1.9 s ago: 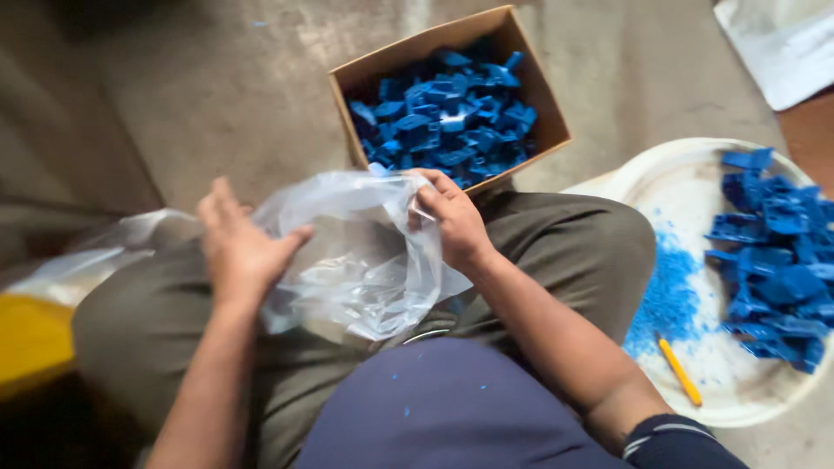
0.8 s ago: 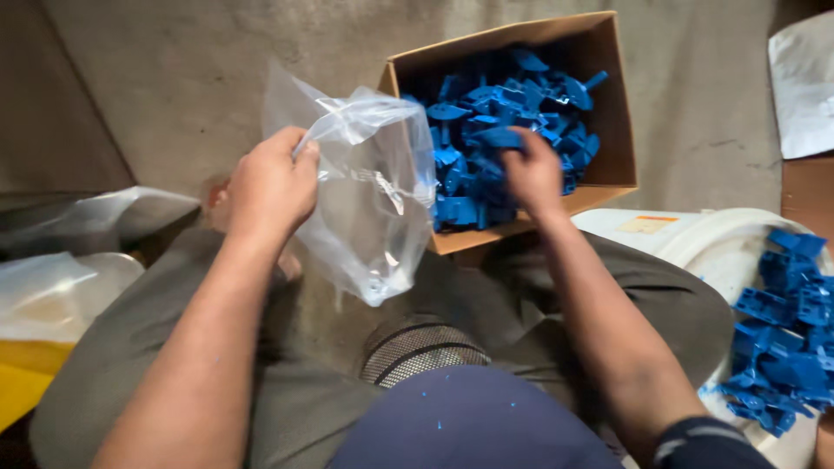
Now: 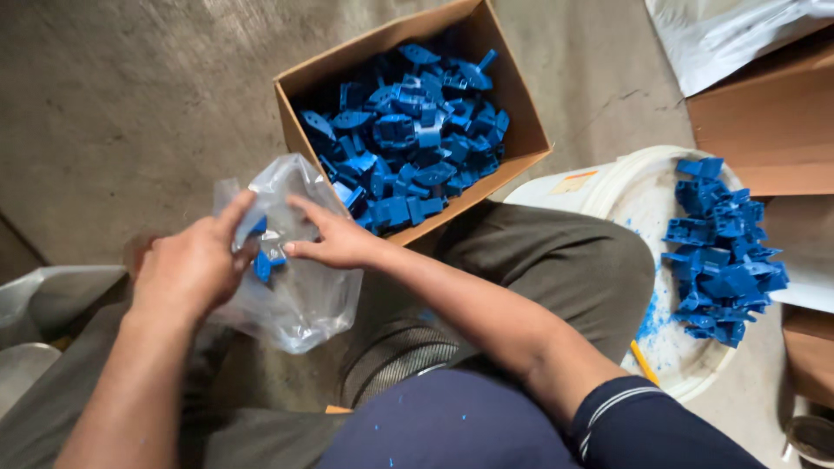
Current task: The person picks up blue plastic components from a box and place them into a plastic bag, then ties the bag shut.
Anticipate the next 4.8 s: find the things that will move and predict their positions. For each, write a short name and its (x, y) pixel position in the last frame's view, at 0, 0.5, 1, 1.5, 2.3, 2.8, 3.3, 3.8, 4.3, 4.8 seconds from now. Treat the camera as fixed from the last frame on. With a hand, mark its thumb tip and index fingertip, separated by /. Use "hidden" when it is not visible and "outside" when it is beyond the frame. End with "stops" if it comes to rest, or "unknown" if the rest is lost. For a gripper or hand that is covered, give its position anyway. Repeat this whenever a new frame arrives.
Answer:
handful of blue plastic parts: hidden (410, 105) (316, 252) (273, 276) hidden hidden hidden hidden hidden hidden
handful of blue plastic parts: hidden hidden hidden (388, 107) (281, 258) hidden hidden hidden hidden hidden
handful of blue plastic parts: hidden hidden hidden hidden hidden (431, 133) (434, 143) (432, 155) (417, 176) (273, 257)
left hand: (250, 250)/(244, 201) (229, 252)/(240, 237) (233, 257)/(240, 230) (231, 251)/(238, 234) (238, 252)/(249, 221) (241, 248)/(249, 219) (240, 250)/(246, 224) (238, 252)/(248, 220) (241, 246)/(248, 223) (234, 248)/(247, 214)
right hand: (286, 251)/(284, 199) (417, 121)/(421, 110) (335, 235)/(328, 231) (386, 135)/(373, 98) (331, 234)/(325, 218) (429, 148)/(439, 130) (431, 156)/(442, 146) (428, 172)/(442, 164) (428, 182)/(434, 167) (334, 239)/(325, 217)

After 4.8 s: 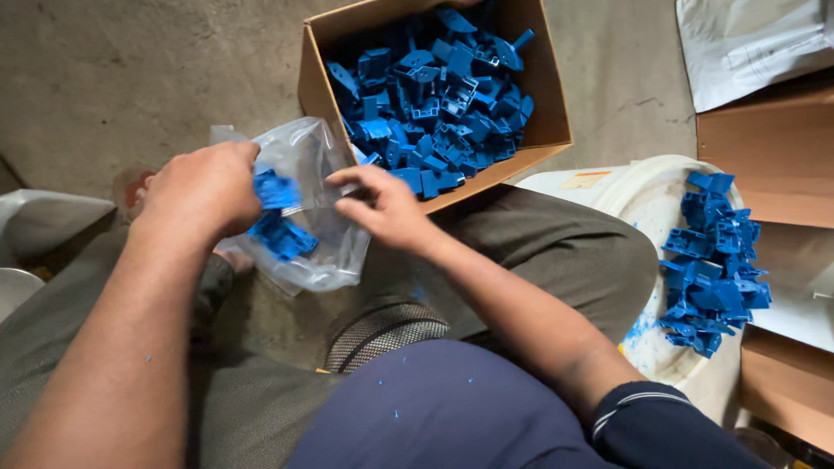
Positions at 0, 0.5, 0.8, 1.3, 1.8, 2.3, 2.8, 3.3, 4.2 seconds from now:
handful of blue plastic parts: hidden hidden hidden (379, 125) (305, 182) hidden hidden hidden hidden
right hand: (342, 204)/(336, 180) (412, 163)/(416, 138) (405, 151)/(409, 130) (379, 132)/(377, 127) (335, 179)/(328, 167) (441, 142)/(432, 112) (427, 146)/(432, 125) (387, 140)/(389, 122) (437, 135)/(433, 116)

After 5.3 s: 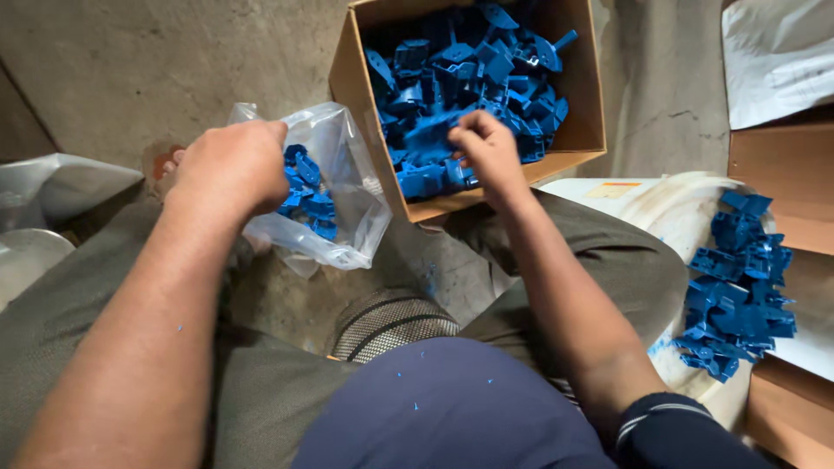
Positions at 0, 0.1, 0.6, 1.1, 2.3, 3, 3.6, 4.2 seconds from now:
handful of blue plastic parts: (434, 135) (400, 154) hidden hidden hidden hidden hidden hidden
right hand: (452, 131)/(452, 130) (421, 153)/(419, 143) (422, 188)/(425, 170) (434, 197)/(441, 177) (432, 139)/(448, 109) (463, 149)/(455, 117) (437, 126)/(438, 88) (463, 79)/(477, 45)

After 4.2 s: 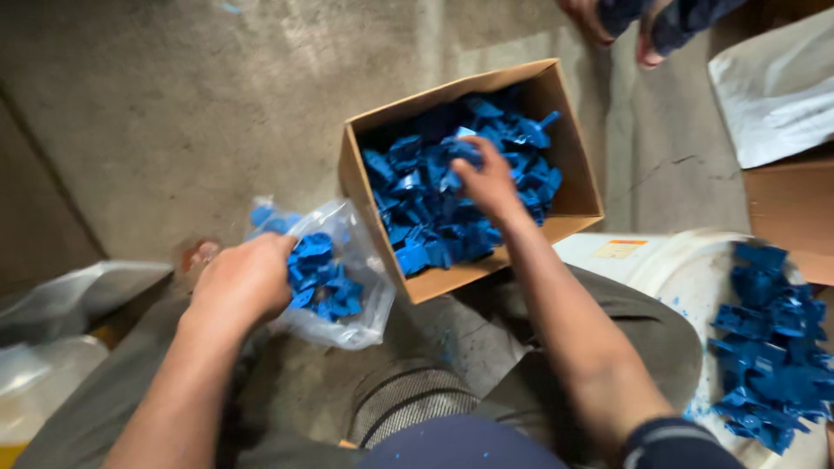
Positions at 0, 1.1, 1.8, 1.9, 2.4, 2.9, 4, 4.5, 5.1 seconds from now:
handful of blue plastic parts: hidden hidden (407, 149) (446, 154) (302, 272) hidden hidden hidden hidden
left hand: (269, 274)/(289, 253) (258, 280)/(276, 251) (256, 280)/(279, 236) (258, 278)/(277, 241) (263, 279)/(279, 244) (261, 276)/(274, 244) (263, 278)/(282, 240) (264, 281)/(276, 250) (268, 276)/(277, 252)
right hand: (451, 161)/(460, 132) (434, 185)/(439, 135) (425, 160)/(417, 133) (432, 165)/(445, 135) (392, 198)/(391, 167) (402, 188)/(410, 160) (464, 237)/(450, 220) (479, 211)/(473, 200) (422, 266)/(423, 238)

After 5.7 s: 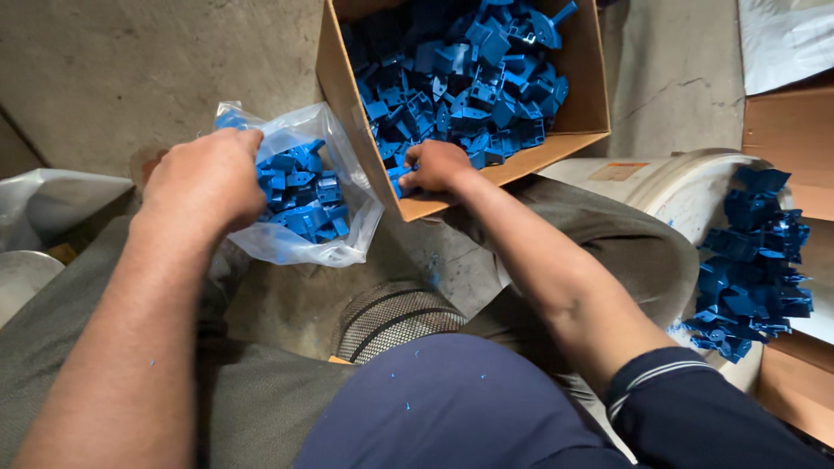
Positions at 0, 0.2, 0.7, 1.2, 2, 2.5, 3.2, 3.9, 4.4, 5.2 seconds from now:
handful of blue plastic parts: (401, 180) (414, 165) hidden hidden hidden hidden hidden hidden hidden hidden
handful of blue plastic parts: hidden hidden hidden hidden hidden hidden hidden (510, 15) (494, 36) hidden
left hand: (240, 187)/(256, 150) (241, 183)/(255, 150) (241, 181)/(256, 146) (242, 182)/(254, 153) (232, 178)/(242, 158) (225, 187)/(240, 139) (217, 182)/(238, 136) (221, 191)/(238, 140) (234, 178)/(247, 144) (240, 179)/(235, 164)
right hand: (402, 185)/(410, 166) (418, 172)/(429, 162) (377, 152)/(374, 136) (404, 190)/(408, 131) (375, 200)/(363, 139) (448, 46)/outside (397, 122)/(381, 75) (476, 34)/(491, 10) (531, 25)/(512, 23) (326, 277)/(310, 214)

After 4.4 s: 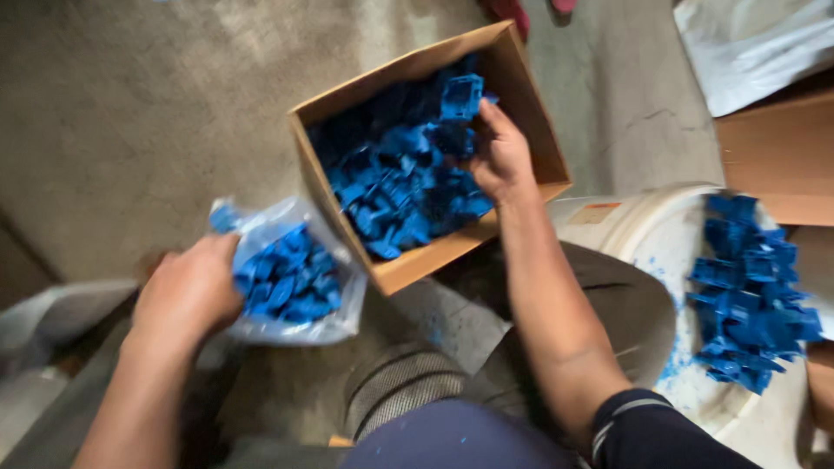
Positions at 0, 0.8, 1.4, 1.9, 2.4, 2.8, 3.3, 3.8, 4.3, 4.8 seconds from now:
clear plastic bag: (289, 274) (290, 266) (289, 328) (459, 414) (493, 385) (470, 347) (377, 326) (400, 354) (451, 247) (387, 301)
left hand: (227, 265)/(240, 231) (235, 263)/(230, 248) (172, 200)/(176, 246) (361, 334)/(362, 394) (504, 289)/(471, 335) (489, 231)/(487, 244) (188, 270)/(212, 294) (237, 336)/(250, 371) (292, 254)/(232, 243) (250, 253)/(274, 239)
right hand: (491, 99)/(475, 99) (319, 348)/(301, 288) (378, 372)/(390, 366) (574, 362)/(554, 368) (584, 320)/(551, 337) (602, 277)/(569, 294) (419, 462)/(437, 442) (458, 408)/(465, 414) (663, 232)/(625, 260) (437, 414)/(444, 400)

